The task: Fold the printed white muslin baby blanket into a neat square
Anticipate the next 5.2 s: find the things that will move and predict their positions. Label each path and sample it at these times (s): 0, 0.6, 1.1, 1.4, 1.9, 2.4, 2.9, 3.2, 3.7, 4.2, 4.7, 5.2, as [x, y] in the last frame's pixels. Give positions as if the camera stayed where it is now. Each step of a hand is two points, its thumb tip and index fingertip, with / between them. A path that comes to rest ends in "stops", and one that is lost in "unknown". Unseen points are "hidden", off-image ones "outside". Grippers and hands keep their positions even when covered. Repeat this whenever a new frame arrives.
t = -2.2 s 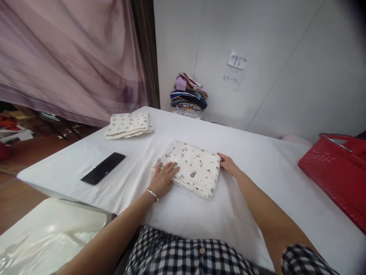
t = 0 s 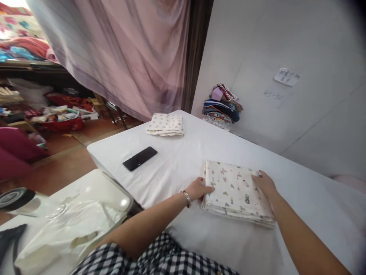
left hand: [215, 191]/[205, 181] [214, 183]/[215, 182] [208, 173]/[206, 172] [211, 167]/[208, 166] [210, 168]/[209, 166] [208, 162]/[208, 163] [207, 160]/[206, 162] [207, 160]/[204, 156] [207, 162]/[207, 159] [207, 165]/[208, 160] stops
right hand: [254, 175]/[259, 171] [212, 176]/[215, 164] [220, 175]/[217, 167] [217, 172]/[215, 167] [233, 171]/[233, 166] [242, 174]/[245, 170] [242, 174]/[245, 170] [224, 183]/[224, 171] [213, 201]/[210, 187] [212, 206]/[208, 192] [220, 202]/[209, 188] [217, 206]/[210, 195]

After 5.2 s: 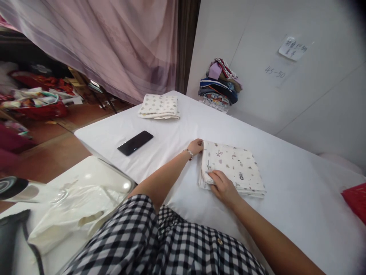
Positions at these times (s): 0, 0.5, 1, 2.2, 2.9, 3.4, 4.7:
left hand: [204, 148]/[204, 143] [202, 191]/[207, 183] [202, 183]/[204, 181] [205, 182]/[202, 184] [202, 157]/[197, 153] [207, 143]/[204, 139] [227, 187]/[231, 177]
right hand: [213, 183]/[207, 174] [216, 177]/[215, 167] [215, 182]/[210, 174] [216, 179]/[213, 172] [209, 187]/[204, 178] [208, 186]/[203, 175] [261, 180]/[259, 185]

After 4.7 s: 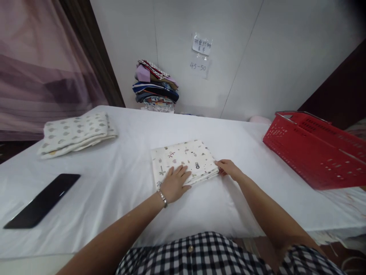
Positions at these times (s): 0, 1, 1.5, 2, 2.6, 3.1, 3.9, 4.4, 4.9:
left hand: [190, 186]/[191, 174] [188, 185]/[191, 174] [188, 185]/[191, 174] [187, 184]/[190, 175] [186, 188]/[189, 176] [184, 184]/[188, 176] [184, 180]/[184, 175] [178, 185]/[181, 174] [173, 187]/[182, 176]
right hand: [215, 163]/[216, 166] [217, 170]/[216, 164] [218, 169]/[215, 165] [218, 169]/[216, 167] [220, 177]/[215, 166] [220, 175]/[214, 166] [217, 174]/[214, 165] stops

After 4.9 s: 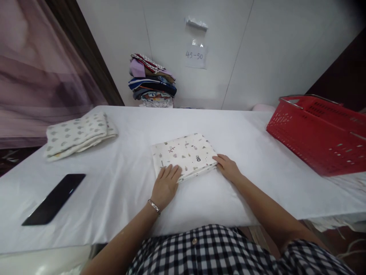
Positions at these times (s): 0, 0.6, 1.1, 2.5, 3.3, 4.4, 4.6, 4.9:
printed white muslin baby blanket: [185, 157] [184, 159] [187, 159] [173, 157] [170, 158] [174, 160] stops
left hand: [174, 182]/[182, 171] [174, 187]/[175, 175] [182, 179]/[177, 166] [148, 157]/[141, 154] [142, 180]/[142, 173] [142, 178]/[140, 169] [144, 177]/[140, 168] [144, 174]/[140, 169]
right hand: [219, 164]/[213, 158] [220, 167]/[211, 158] [191, 167]/[191, 157] [198, 162]/[201, 151] [180, 165]/[177, 162] [149, 167]/[146, 164] [147, 171]/[144, 167] [145, 175]/[143, 170]

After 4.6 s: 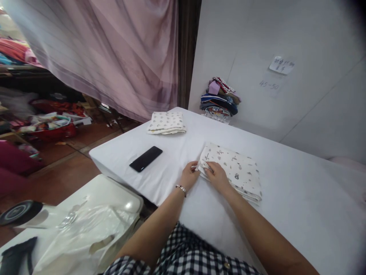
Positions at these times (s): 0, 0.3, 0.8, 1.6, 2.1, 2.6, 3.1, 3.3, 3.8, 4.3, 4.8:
left hand: [199, 172]/[198, 163] [200, 170]/[197, 163] [197, 173]/[198, 163] [200, 172]/[203, 174] [197, 172]/[199, 175] [199, 170]/[200, 175] [198, 170]/[199, 174] [199, 169]/[200, 173] [199, 169]/[202, 171] [196, 169]/[199, 174] [201, 167]/[199, 173]
right hand: [207, 169]/[204, 164] [204, 171]/[202, 166] [205, 171]/[203, 166] [209, 167]/[208, 166] [210, 168]/[208, 166] [210, 167]/[208, 166] [207, 171]/[203, 167] [203, 174]/[202, 169] [205, 171]/[206, 172] [207, 171]/[208, 174] [204, 176]/[201, 172]

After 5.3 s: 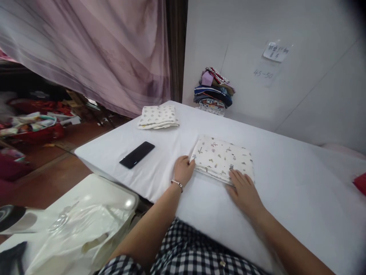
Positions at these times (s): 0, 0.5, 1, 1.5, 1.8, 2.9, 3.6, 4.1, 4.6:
printed white muslin baby blanket: [222, 160] [223, 162] [222, 159] [222, 161] [220, 159] [223, 161] [225, 155] [232, 153] [227, 178]
left hand: [193, 161]/[192, 168] [191, 161]/[191, 161] [191, 161]/[191, 161] [189, 161]/[188, 155] [193, 159]/[188, 154] [190, 171]/[205, 163] [190, 166]/[203, 156] [198, 144]/[204, 134] [209, 139]/[209, 136]
right hand: [230, 187]/[229, 173] [242, 189]/[242, 174] [227, 185]/[227, 170] [198, 184]/[198, 166] [238, 164]/[241, 155] [251, 176]/[251, 168] [257, 177]/[253, 158] [265, 166]/[262, 163] [259, 161]/[254, 163]

